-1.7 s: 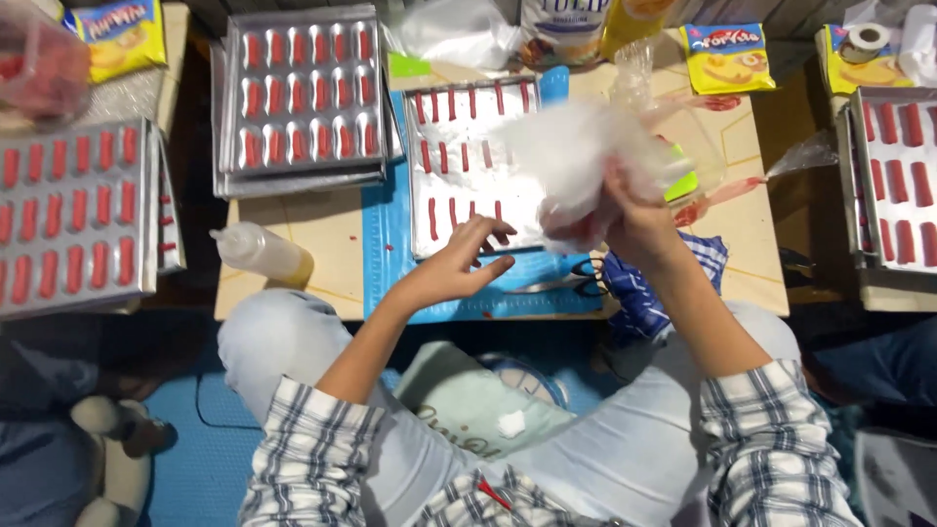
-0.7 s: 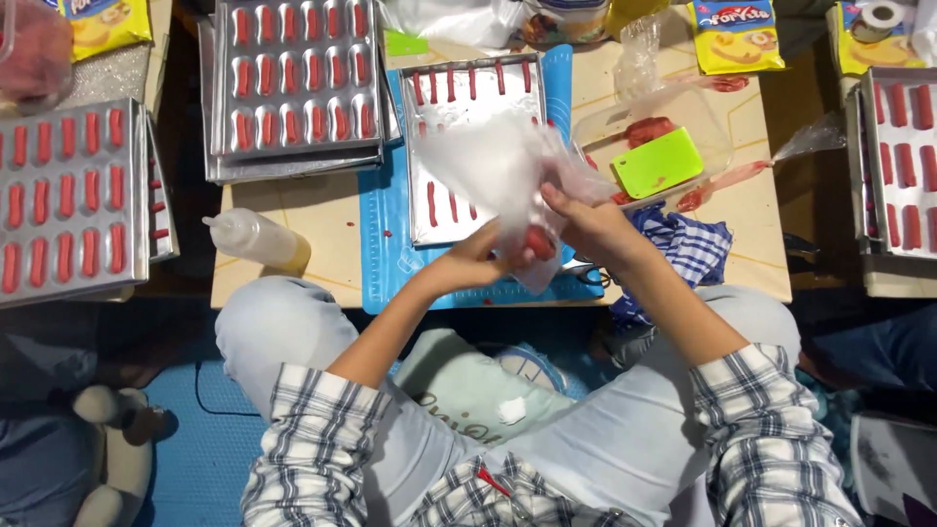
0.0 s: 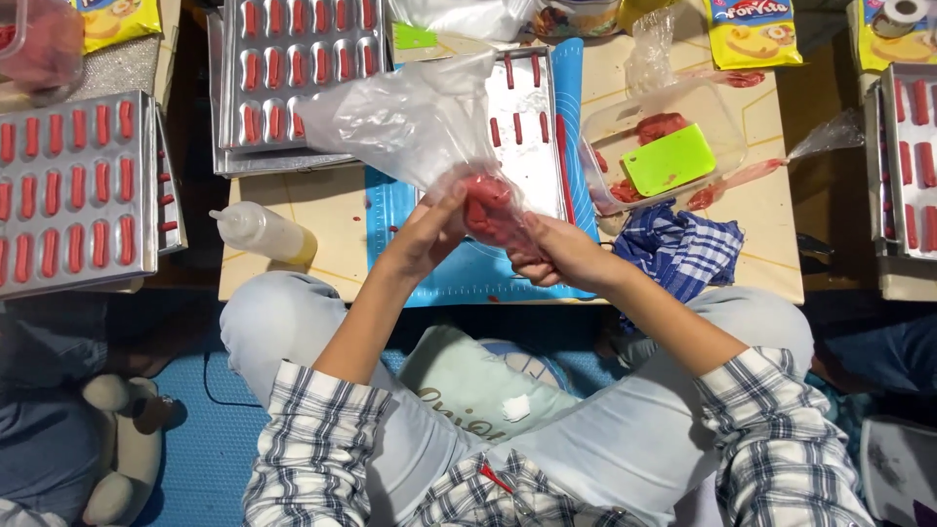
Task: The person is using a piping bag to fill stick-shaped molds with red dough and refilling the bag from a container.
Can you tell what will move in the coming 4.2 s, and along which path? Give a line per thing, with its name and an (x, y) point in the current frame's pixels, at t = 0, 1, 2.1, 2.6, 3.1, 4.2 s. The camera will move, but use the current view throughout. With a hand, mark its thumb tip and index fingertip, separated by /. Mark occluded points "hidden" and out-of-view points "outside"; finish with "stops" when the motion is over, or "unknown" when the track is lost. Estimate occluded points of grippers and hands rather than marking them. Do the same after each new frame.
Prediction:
clear piping bag with red dough: (471, 183) (444, 173) (488, 188) (497, 220) (510, 225) (569, 183)
left hand: (460, 187)/(477, 170) (426, 168)/(442, 149) (502, 203)/(505, 242) (479, 208)/(491, 218) (497, 203)/(509, 197) (566, 257)/(575, 244)
right hand: (529, 207)/(507, 230) (510, 233)/(507, 259) (522, 253)/(511, 226) (532, 250)/(520, 222) (494, 249)/(499, 250) (564, 148)/(555, 175)

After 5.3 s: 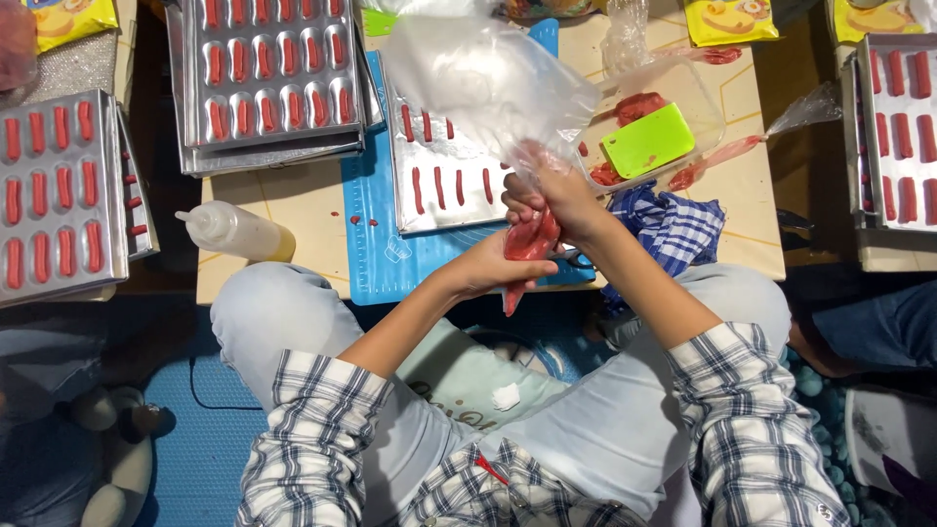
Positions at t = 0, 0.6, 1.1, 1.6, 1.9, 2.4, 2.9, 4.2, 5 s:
clear piping bag with red dough: (533, 190) (534, 183) (551, 177) (557, 166) (516, 177) (478, 168) (485, 167) (693, 103) (475, 183)
left hand: (557, 266)/(537, 262) (537, 234)/(530, 247) (539, 250)/(546, 251) (538, 253)/(553, 242) (523, 242)/(517, 214) (496, 178)/(501, 186) (470, 172)/(488, 170) (468, 182)/(491, 168) (435, 154)/(447, 133)
right hand: (530, 148)/(513, 155) (549, 138)/(517, 141) (574, 117)/(562, 124) (583, 113)/(568, 106) (537, 153)/(522, 147) (533, 175)/(529, 140) (505, 185)/(509, 197) (714, 102)/(716, 81) (552, 250)/(519, 219)

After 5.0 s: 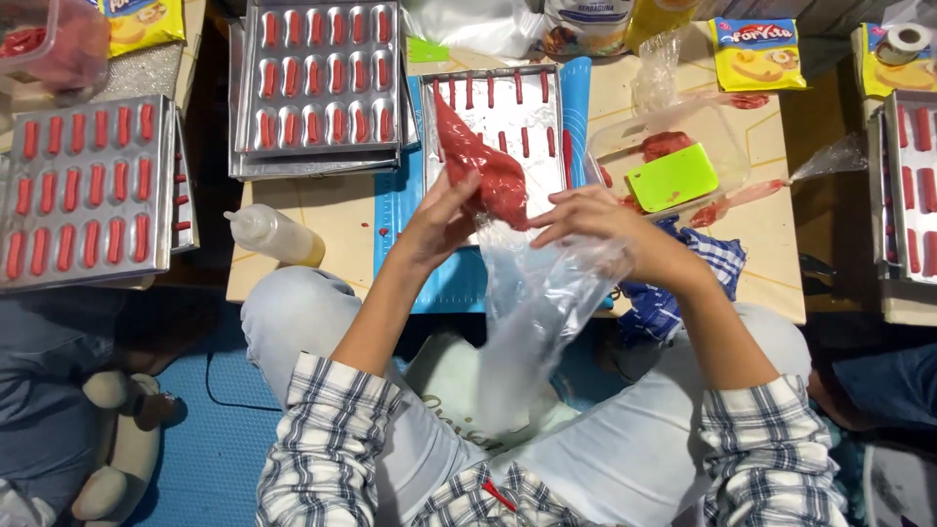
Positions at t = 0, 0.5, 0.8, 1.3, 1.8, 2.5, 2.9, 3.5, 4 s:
clear piping bag with red dough: (501, 202) (497, 194) (498, 191) (504, 203) (509, 216) (501, 237) (501, 243) (513, 264) (550, 248)
left hand: (465, 172)/(476, 152) (482, 196)/(482, 160) (480, 190)/(481, 162) (502, 208)/(499, 176) (512, 214)/(518, 174) (504, 206)/(525, 199) (498, 201)/(530, 202) (487, 194)/(520, 182) (549, 303)/(547, 298)
right hand: (574, 271)/(542, 238) (532, 246)/(526, 214) (532, 223)/(528, 231) (531, 234)/(518, 240) (530, 249)/(516, 251) (511, 261)/(506, 279) (517, 264)/(508, 281) (511, 268)/(496, 259) (540, 198)/(522, 196)

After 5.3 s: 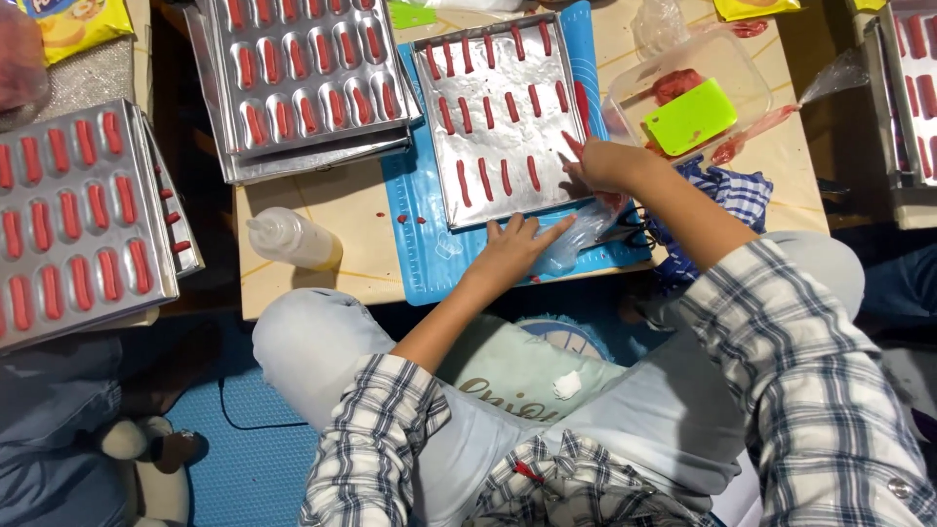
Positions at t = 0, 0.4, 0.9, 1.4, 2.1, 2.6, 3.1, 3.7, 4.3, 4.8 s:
clear piping bag with red dough: (603, 190) (599, 194) (602, 193) (598, 190) (599, 194) (599, 197) (602, 201) (604, 206) stops
right hand: (564, 170)/(590, 167) (562, 174)/(588, 173) (569, 169)/(589, 164) (565, 163)/(585, 165) (571, 169)/(581, 170) (571, 172)/(579, 173) (569, 179)/(578, 178) (568, 188)/(579, 189) (566, 190)/(584, 190) (592, 214)/(607, 193)

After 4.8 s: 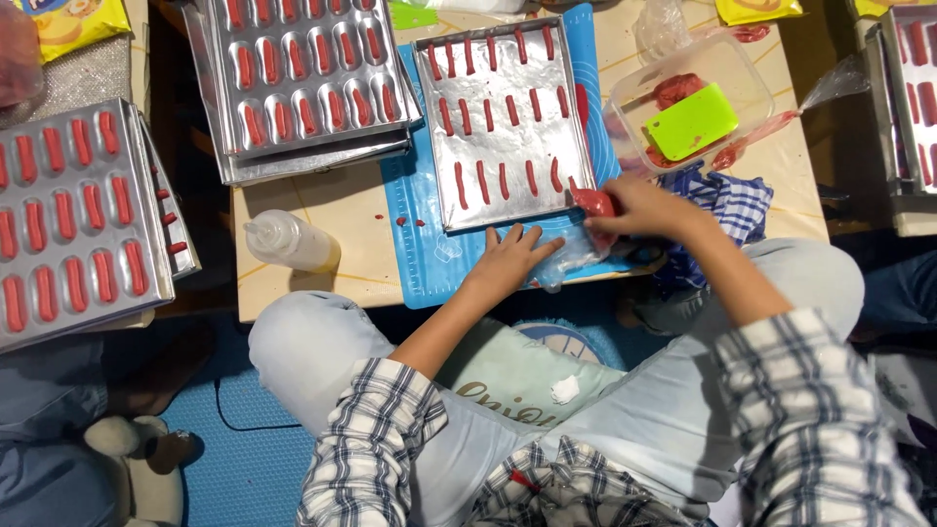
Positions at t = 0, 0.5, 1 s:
clear piping bag with red dough: (599, 220) (625, 199) (635, 198)
left hand: (524, 264)/(560, 240) (547, 260)/(576, 235) (583, 284)/(600, 255)
right hand: (589, 223)/(606, 202) (634, 161)/(631, 159) (640, 149)/(623, 158)

